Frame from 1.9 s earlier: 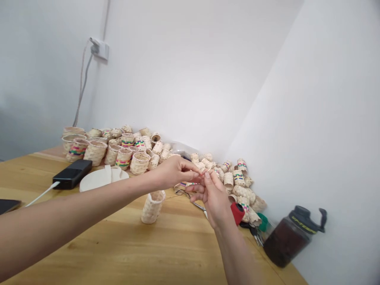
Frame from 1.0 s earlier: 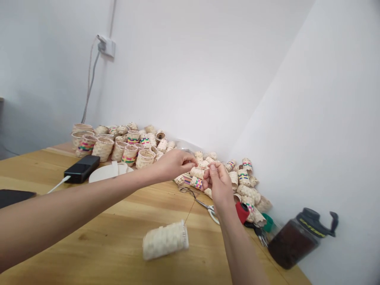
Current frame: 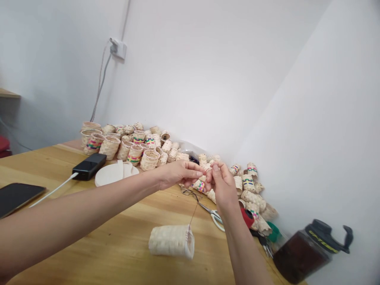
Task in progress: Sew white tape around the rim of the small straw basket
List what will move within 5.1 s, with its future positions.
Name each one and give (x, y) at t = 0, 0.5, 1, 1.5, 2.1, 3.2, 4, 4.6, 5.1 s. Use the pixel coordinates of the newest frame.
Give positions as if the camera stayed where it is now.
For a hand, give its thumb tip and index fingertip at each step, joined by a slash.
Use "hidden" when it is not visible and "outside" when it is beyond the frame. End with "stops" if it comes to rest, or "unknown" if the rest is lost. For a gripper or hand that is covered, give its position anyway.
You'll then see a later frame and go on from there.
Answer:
sewing needle with red thread: (207, 170) (207, 170) (210, 163) (211, 164) (212, 167) (213, 172) (215, 180) (211, 185) (208, 185)
left hand: (209, 175)/(206, 178) (208, 176)/(200, 179) (209, 165)/(203, 166) (208, 167)/(203, 168) (205, 167)/(201, 169) (208, 171)/(203, 172) (202, 195)/(196, 196) (204, 204)/(199, 204) (206, 201)/(202, 204)
right hand: (213, 164)/(211, 168) (214, 164)/(211, 170) (217, 161)/(214, 162) (218, 162)/(215, 164) (218, 168)/(216, 167) (221, 172)/(222, 171) (221, 180)/(219, 180) (215, 187)/(213, 181) (210, 180)/(211, 177)

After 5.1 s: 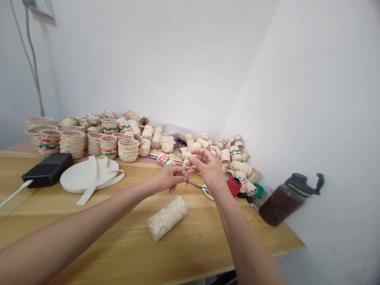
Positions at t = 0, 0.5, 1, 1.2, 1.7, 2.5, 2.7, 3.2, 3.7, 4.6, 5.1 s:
small straw basket with white rim tape: (168, 218) (162, 215) (149, 188) (145, 200) (148, 201) (146, 202) (146, 203) (146, 202) (149, 197) stops
sewing needle with red thread: (189, 162) (181, 150) (186, 177) (184, 202) (152, 204) (151, 204) (151, 204) (147, 206) (150, 202) (156, 203) (154, 203)
left hand: (190, 179)/(188, 182) (166, 198)/(171, 193) (143, 189)/(146, 190) (144, 198)/(149, 198) (146, 206)/(150, 207) (140, 200)/(140, 205) (140, 199)/(139, 205) (137, 201)/(139, 205) (140, 203)/(145, 203) (144, 201)/(148, 202) (144, 200)/(150, 200)
right hand: (189, 156)/(192, 153) (182, 152)/(183, 149) (197, 166)/(198, 162) (192, 194)/(191, 192) (156, 204)/(151, 206) (155, 201)/(150, 207) (155, 202)/(149, 207) (154, 205)/(146, 208) (153, 199)/(148, 205) (161, 205)/(156, 208) (158, 205)/(152, 206)

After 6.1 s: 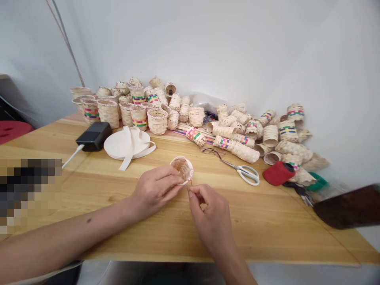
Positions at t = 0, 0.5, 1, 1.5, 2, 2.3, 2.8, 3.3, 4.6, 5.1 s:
small straw basket with white rim tape: (180, 172) (179, 171) (181, 170) (181, 172) (180, 173) (181, 173) (177, 170) (173, 177) (177, 175) (178, 169)
sewing needle with red thread: (189, 188) (187, 187) (188, 184) (188, 185) (189, 179) (189, 173) (183, 169) (189, 184) (186, 183) (186, 187)
left hand: (181, 182)/(183, 183) (182, 187)/(183, 188) (183, 187)/(185, 189) (184, 190)/(185, 193) (185, 191)/(187, 193) (183, 185)/(184, 189) (181, 181)/(183, 185) (179, 177)/(184, 178) (179, 177)/(181, 180) (179, 180)/(181, 182)
right hand: (194, 193)/(188, 199) (191, 189)/(185, 193) (191, 186)/(189, 180) (192, 184)/(188, 190) (193, 176)/(190, 181) (194, 171)/(195, 173) (195, 156)/(200, 157) (195, 181)/(193, 188) (191, 188)/(185, 191) (191, 189)/(186, 195)

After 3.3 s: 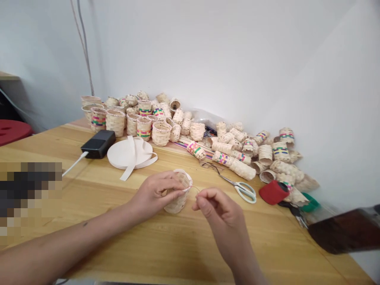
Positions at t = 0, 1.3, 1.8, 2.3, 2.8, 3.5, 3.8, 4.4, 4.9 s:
small straw basket with white rim tape: (178, 191) (181, 189) (183, 183) (184, 184) (183, 184) (183, 186) (181, 186) (180, 185) (182, 181)
sewing needle with red thread: (195, 199) (189, 198) (189, 202) (190, 200) (194, 200) (188, 199) (188, 197) (187, 195) (186, 191)
left hand: (183, 191)/(188, 193) (183, 191)/(185, 195) (183, 194)/(184, 197) (184, 196)/(185, 199) (184, 199)/(186, 201) (186, 202)/(186, 205) (186, 202)/(186, 205) (186, 202)/(183, 205) (183, 195)/(185, 199)
right hand: (201, 197)/(199, 204) (193, 203)/(187, 206) (193, 204)/(188, 210) (191, 203)/(188, 202) (197, 193)/(192, 189) (192, 194)/(190, 199) (190, 194)/(185, 191) (189, 192)/(187, 196) (188, 187)/(187, 191)

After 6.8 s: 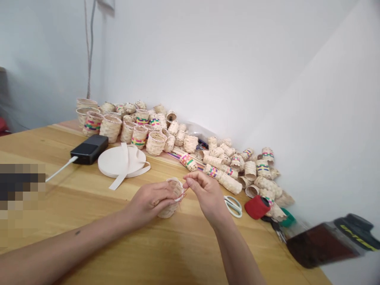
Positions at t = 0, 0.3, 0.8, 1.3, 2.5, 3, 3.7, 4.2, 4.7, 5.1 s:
sewing needle with red thread: (185, 180) (188, 190) (171, 211) (163, 211) (156, 242) (184, 207) (179, 201) (186, 198) (178, 196) (181, 202)
left hand: (177, 198)/(180, 201) (178, 198)/(180, 201) (175, 200)/(186, 195) (176, 204)/(183, 202) (174, 194)/(175, 195) (176, 198)/(175, 202) (175, 198)/(177, 200) (174, 196)/(176, 202) (175, 197)/(177, 197) (175, 196)/(178, 199)
right hand: (187, 178)/(184, 179) (192, 189)/(188, 189) (175, 215)/(168, 216) (173, 213)/(162, 217) (171, 245)/(156, 246) (191, 210)/(185, 210) (183, 200)/(177, 202) (191, 199)/(185, 197) (182, 197)/(177, 198) (186, 204)/(180, 202)

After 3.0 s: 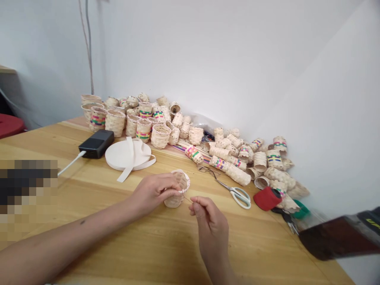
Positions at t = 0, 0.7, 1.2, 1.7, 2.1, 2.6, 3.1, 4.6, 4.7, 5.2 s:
sewing needle with red thread: (189, 199) (184, 194) (191, 191) (183, 188) (186, 194) stops
left hand: (181, 191)/(180, 195) (180, 191)/(182, 193) (179, 189)/(181, 195) (180, 190)/(182, 190) (179, 189)/(183, 191) (179, 189)/(182, 191) (178, 189)/(182, 192) (183, 197)/(184, 201) stops
right hand: (197, 203)/(190, 202) (188, 193)/(182, 195) (197, 192)/(190, 190) (187, 190)/(182, 191) (191, 197)/(186, 195) (190, 199)/(184, 197) (190, 200)/(182, 200) (187, 192)/(183, 197) (188, 192)/(183, 198) (189, 189)/(186, 194)

